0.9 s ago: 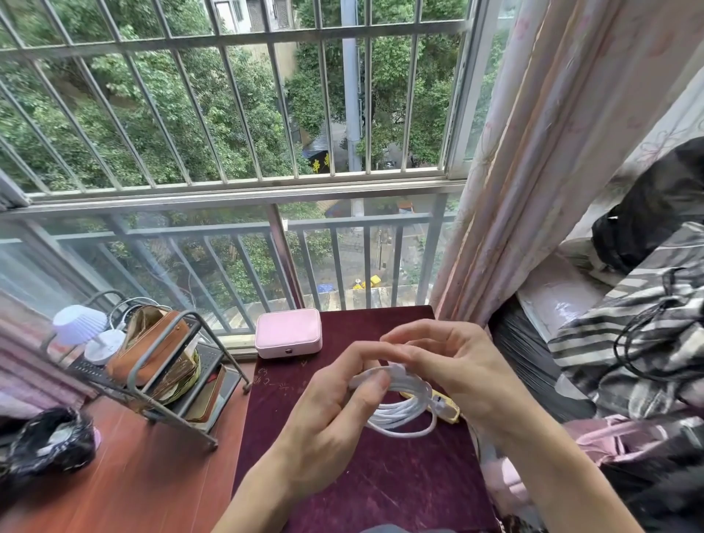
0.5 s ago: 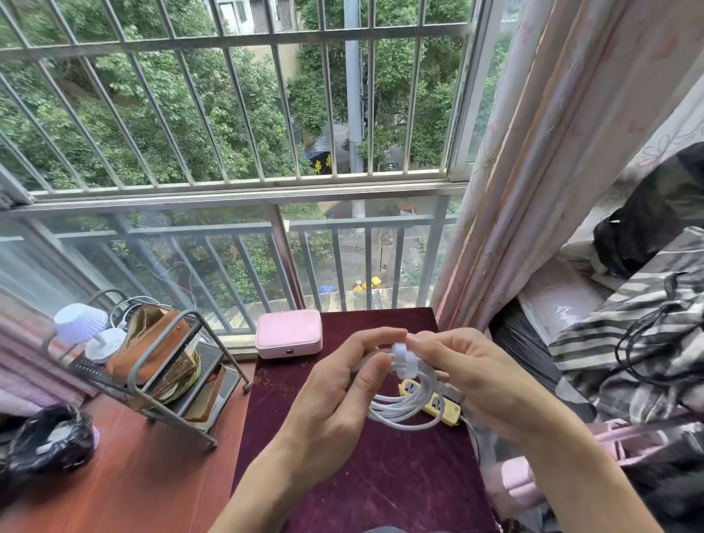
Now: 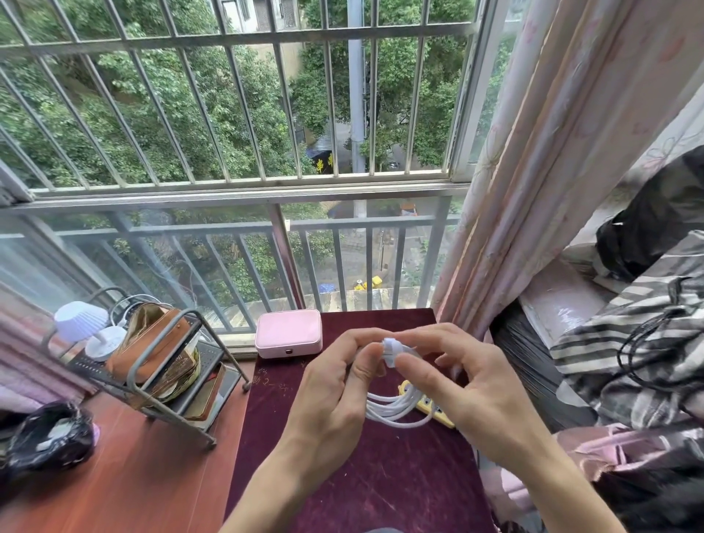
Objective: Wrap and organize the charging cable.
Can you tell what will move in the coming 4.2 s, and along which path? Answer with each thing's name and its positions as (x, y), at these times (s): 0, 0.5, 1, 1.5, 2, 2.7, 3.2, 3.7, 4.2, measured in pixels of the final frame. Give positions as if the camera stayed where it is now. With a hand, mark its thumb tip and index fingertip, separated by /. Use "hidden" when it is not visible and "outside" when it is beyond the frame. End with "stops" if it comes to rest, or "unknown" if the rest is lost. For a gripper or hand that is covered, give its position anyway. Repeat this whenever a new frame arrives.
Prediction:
coiled white charging cable: (397, 389) (392, 379) (398, 376) (392, 365) (400, 375) (408, 382) (405, 380) (410, 378) (416, 392)
left hand: (374, 343)/(396, 337) (373, 339)/(391, 329) (382, 341)/(395, 329) (367, 330)/(391, 317) (381, 346)/(395, 333) (396, 373)/(392, 337) (397, 382)/(392, 346) (403, 373)/(399, 344) (404, 366)/(414, 347)
right hand: (403, 360)/(389, 340) (388, 363)/(398, 361) (397, 356)/(404, 356) (387, 385)/(386, 381) (405, 370)/(412, 365) (408, 339)/(405, 338) (407, 348)/(401, 340) (405, 382)/(397, 359) (412, 370)/(394, 375)

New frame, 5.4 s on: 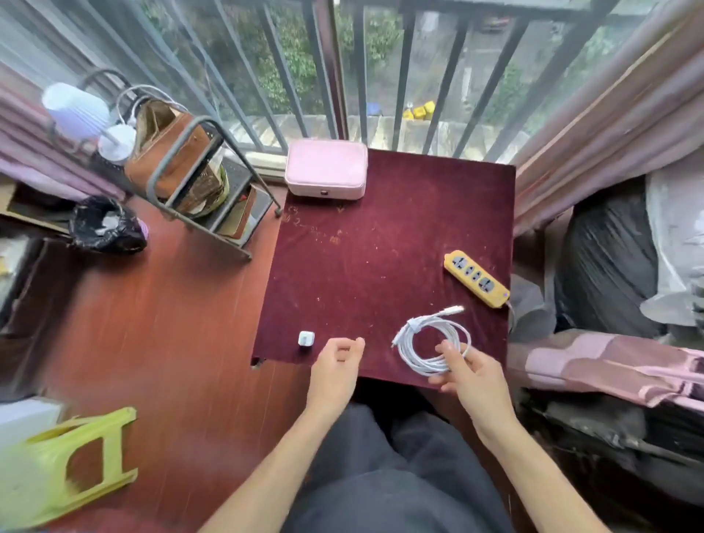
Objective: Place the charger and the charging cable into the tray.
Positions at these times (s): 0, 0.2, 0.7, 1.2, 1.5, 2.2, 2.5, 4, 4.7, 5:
coiled white charging cable: (431, 344) (428, 362) (450, 389) (432, 378) (355, 395) (141, 416) (72, 364) outside outside outside
small white charger block: (306, 339) (306, 339) (316, 340) (308, 435) (268, 516) outside (7, 500) outside outside outside
left hand: (361, 341)/(359, 350) (312, 366)/(296, 362) (324, 344)/(314, 350) (310, 433)/(313, 438) (267, 517)/(274, 519) outside outside/(14, 495) outside outside outside
right hand: (446, 347)/(435, 354) (440, 364)/(429, 372) (463, 394)/(453, 399) (445, 379)/(441, 391) (368, 391)/(369, 404) (147, 413)/(157, 424) (84, 358)/(87, 375) outside outside outside

